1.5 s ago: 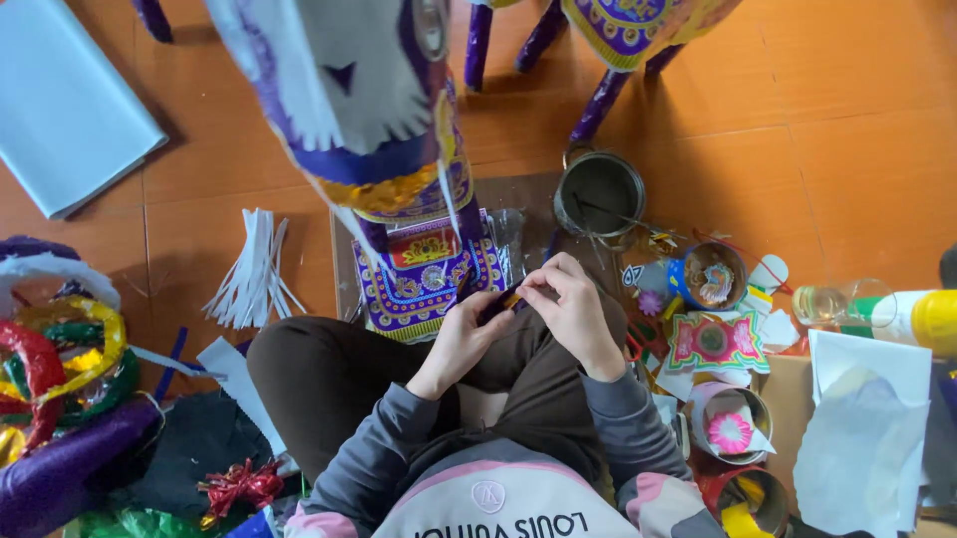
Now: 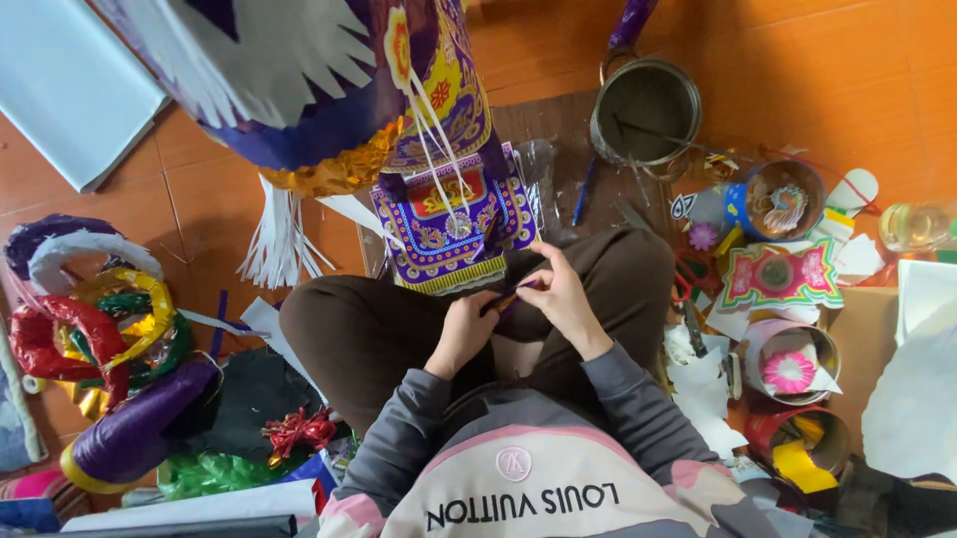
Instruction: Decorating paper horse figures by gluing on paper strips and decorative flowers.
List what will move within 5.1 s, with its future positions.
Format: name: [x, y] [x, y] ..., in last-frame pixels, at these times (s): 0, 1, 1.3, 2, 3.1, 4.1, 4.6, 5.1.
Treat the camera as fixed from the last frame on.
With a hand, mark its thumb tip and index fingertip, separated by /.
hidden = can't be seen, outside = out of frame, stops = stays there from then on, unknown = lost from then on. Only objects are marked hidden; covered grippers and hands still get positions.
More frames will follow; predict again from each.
purple and gold paper ear: [504, 300] [489, 227] [470, 233] [458, 204] [422, 232] [509, 163] [540, 122] [513, 166]
purple and gold paper ear: [513, 294] [498, 229] [490, 237] [469, 210] [439, 231] [527, 166] [558, 130] [558, 176]
thin glue applicator stick: [631, 161] [651, 145] [645, 156] [542, 261] [514, 252] [591, 224] [653, 162] [673, 173]
left hand: [498, 306]/[502, 291] [489, 254]/[490, 252] [483, 258]/[481, 256] [472, 223]/[479, 224] [435, 249]/[444, 254] [522, 193]/[530, 192] [552, 159]/[556, 155] [533, 223]/[535, 229]
right hand: [517, 292]/[530, 242] [647, 171]/[645, 162] [654, 188]/[648, 176] [590, 284]/[574, 271] [570, 281]/[554, 268] [625, 255]/[614, 244] [662, 193]/[658, 183] [566, 219]/[543, 200]

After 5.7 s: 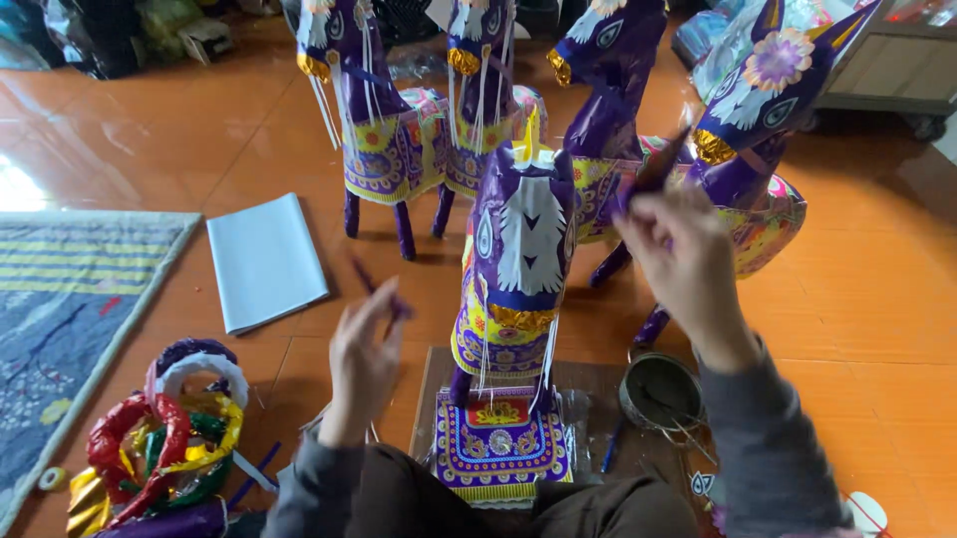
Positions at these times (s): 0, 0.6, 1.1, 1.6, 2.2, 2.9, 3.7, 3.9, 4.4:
purple and gold paper ear: [375, 287] [457, 95] [459, 119] [465, 130] [470, 137] [477, 133] [472, 129] stops
purple and gold paper ear: [655, 167] [600, 124] [596, 135] [601, 138] [605, 139] [595, 144] stops
left hand: [406, 318]/[397, 287] [477, 172]/[480, 103] [482, 179]/[497, 112] [480, 207]/[515, 141] [492, 203]/[523, 142] [514, 195]/[543, 142] [502, 176]/[520, 122] [529, 165]/[541, 121] [553, 153]/[585, 84]
right hand: [621, 222]/[632, 218] [561, 184]/[562, 168] [587, 208]/[566, 170] [590, 214]/[572, 171] [597, 224]/[571, 183] [592, 208]/[557, 175] [579, 215]/[562, 186] [589, 215]/[563, 188] [589, 210]/[567, 191]

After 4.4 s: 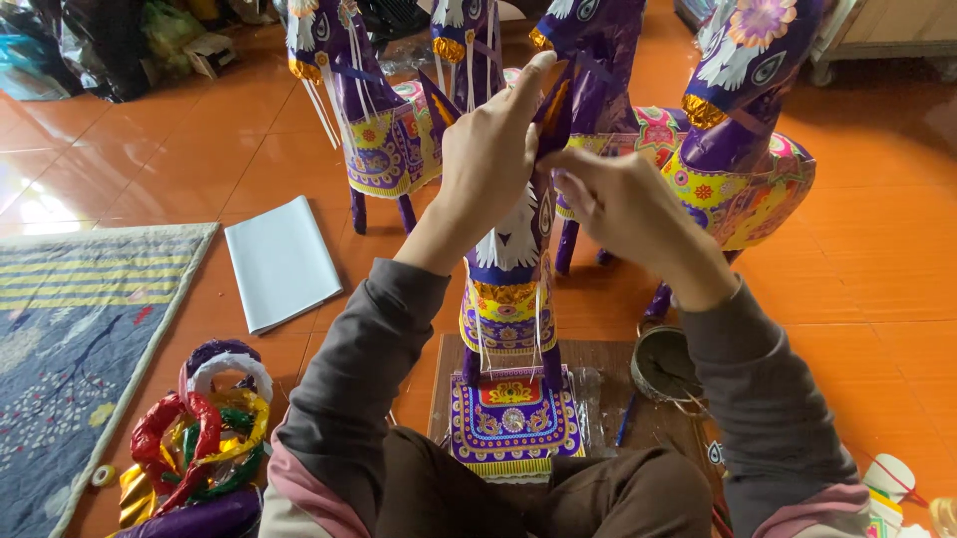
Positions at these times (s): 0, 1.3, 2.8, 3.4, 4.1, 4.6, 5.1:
pale peach paper flower: hidden hidden outside outside [712, 521] outside [645, 471]
left hand: [523, 127]/[544, 56] [375, 284]/[364, 268] [552, 441]/[551, 422] [546, 451]/[549, 435] [716, 517]/[706, 472] outside [658, 457]/[659, 448]
right hand: [555, 177]/[533, 161] [602, 367]/[606, 344] outside outside outside outside [649, 484]/[651, 484]

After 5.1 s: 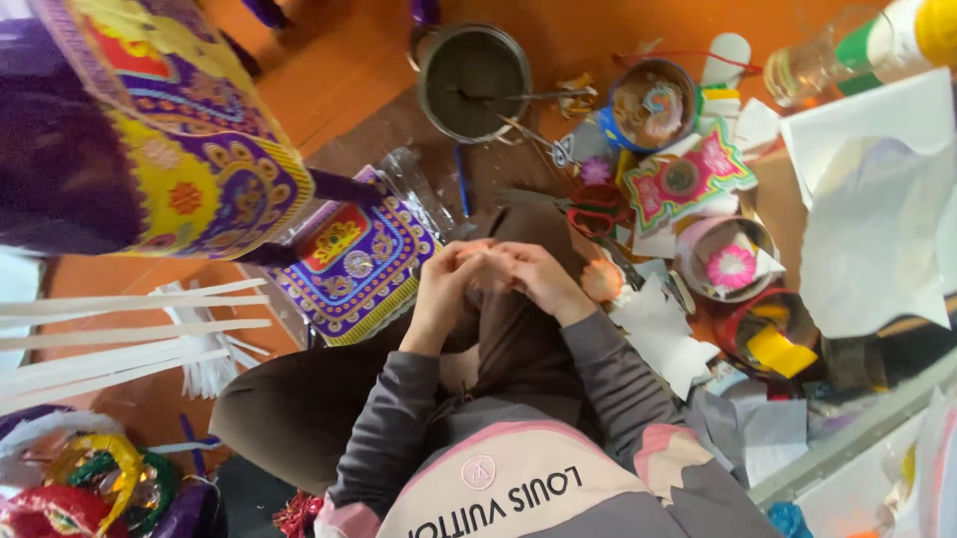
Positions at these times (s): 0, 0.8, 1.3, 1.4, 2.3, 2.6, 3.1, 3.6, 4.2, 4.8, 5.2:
thin glue applicator stick: [531, 134] [458, 140] [448, 278] [443, 280] [519, 122] [520, 104] stops
pale peach paper flower: [486, 267] [400, 261] [381, 248] [388, 248] [395, 271] [402, 281] [414, 284] [500, 319] [526, 320] [541, 337] [539, 336]
bunch of white paper flowers: hidden hidden hidden hidden hidden [639, 279] [631, 284] [581, 266] [544, 291] [550, 282] [546, 296]
left hand: [489, 252]/[487, 239] [374, 271]/[383, 261] [357, 257]/[364, 242] [364, 258]/[371, 242] [375, 274]/[389, 258] [378, 280]/[390, 267] [388, 278]/[405, 270] [487, 315]/[506, 312] [519, 327]/[543, 322] [535, 332]/[547, 332] [535, 330]/[547, 330]
right hand: [498, 269]/[500, 271] [493, 172]/[475, 158] [479, 306]/[461, 296] [476, 305]/[459, 297] [551, 140]/[545, 108] [633, 229]/[638, 232] [624, 288]/[631, 289] [602, 275]/[603, 270] [553, 299]/[563, 285] [552, 287]/[562, 264] [587, 245]/[591, 240]

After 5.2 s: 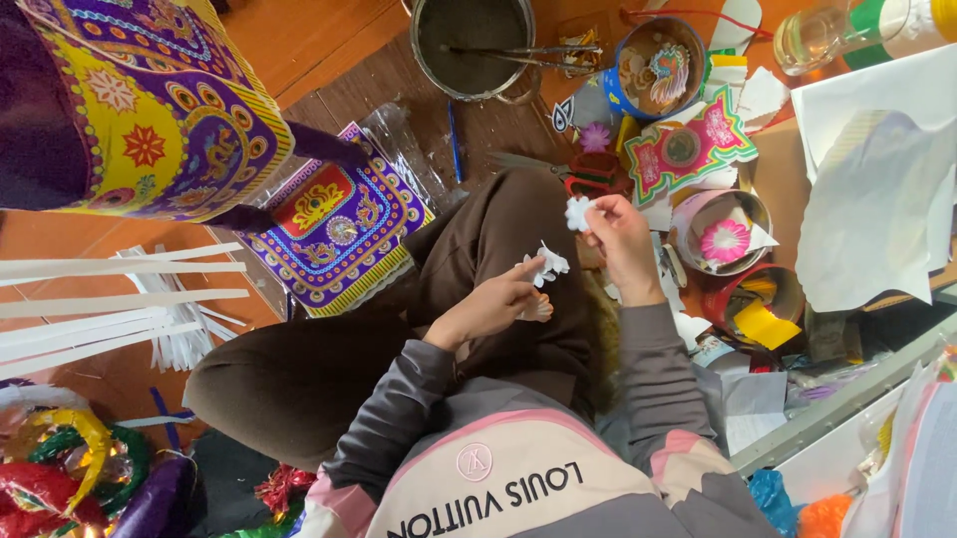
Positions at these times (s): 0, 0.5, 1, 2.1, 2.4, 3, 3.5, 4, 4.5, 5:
thin glue applicator stick: [519, 58] [519, 58] [519, 58] [519, 58] [519, 58] [519, 58] [519, 58] [490, 51] [440, 80] [399, 227]
pale peach paper flower: [535, 306] [522, 295] [518, 297] [473, 274] [478, 275] [448, 265] [396, 227] [376, 220] [357, 218] [326, 219]
left hand: [531, 300]/[543, 300] [518, 288]/[540, 286] [519, 285]/[538, 279] [470, 269]/[483, 274] [473, 270]/[484, 276] [465, 271]/[461, 266] [388, 230]/[389, 217] [358, 239]/[361, 236] [337, 237]/[337, 222] [298, 238]/[310, 217]
right hand: [587, 212]/[591, 208] [558, 243]/[569, 218] [580, 242]/[583, 218] [481, 280]/[478, 256] [482, 279]/[491, 231] [463, 265]/[464, 262] [408, 227]/[409, 214] [529, 76]/[518, 65] [484, 128]/[463, 112] [453, 253]/[431, 252]

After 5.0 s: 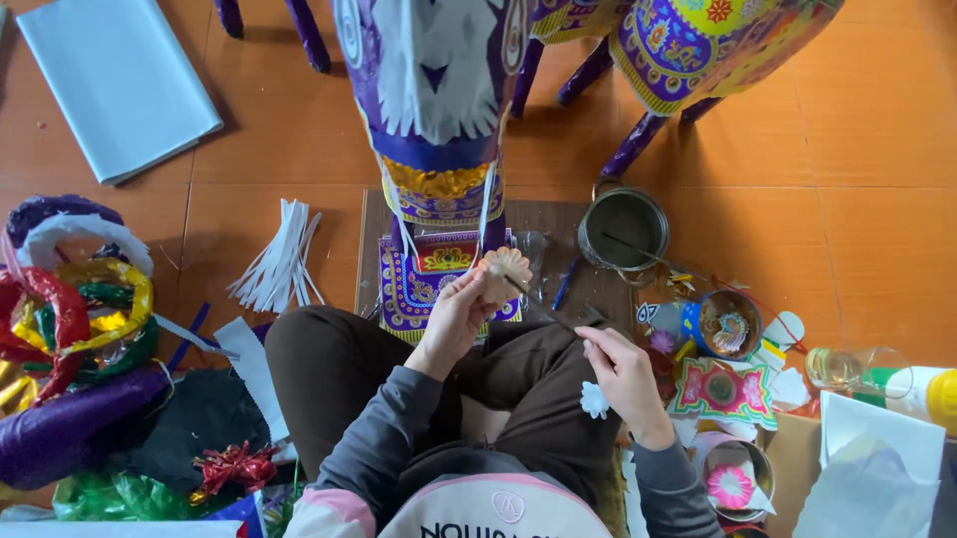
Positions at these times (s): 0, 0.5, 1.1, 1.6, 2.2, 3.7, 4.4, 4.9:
thin glue applicator stick: [544, 308] [580, 318] hidden hidden hidden hidden hidden hidden
pale peach paper flower: [505, 273] [506, 277] [552, 290] [492, 289] outside outside outside outside
left hand: [481, 272]/[494, 266] [485, 273]/[498, 267] [515, 280]/[536, 270] [500, 321]/[480, 307] outside outside outside outside
right hand: [588, 343]/[573, 333] [601, 335]/[594, 324] [578, 298]/[556, 293] [490, 323]/[505, 305] outside outside outside outside

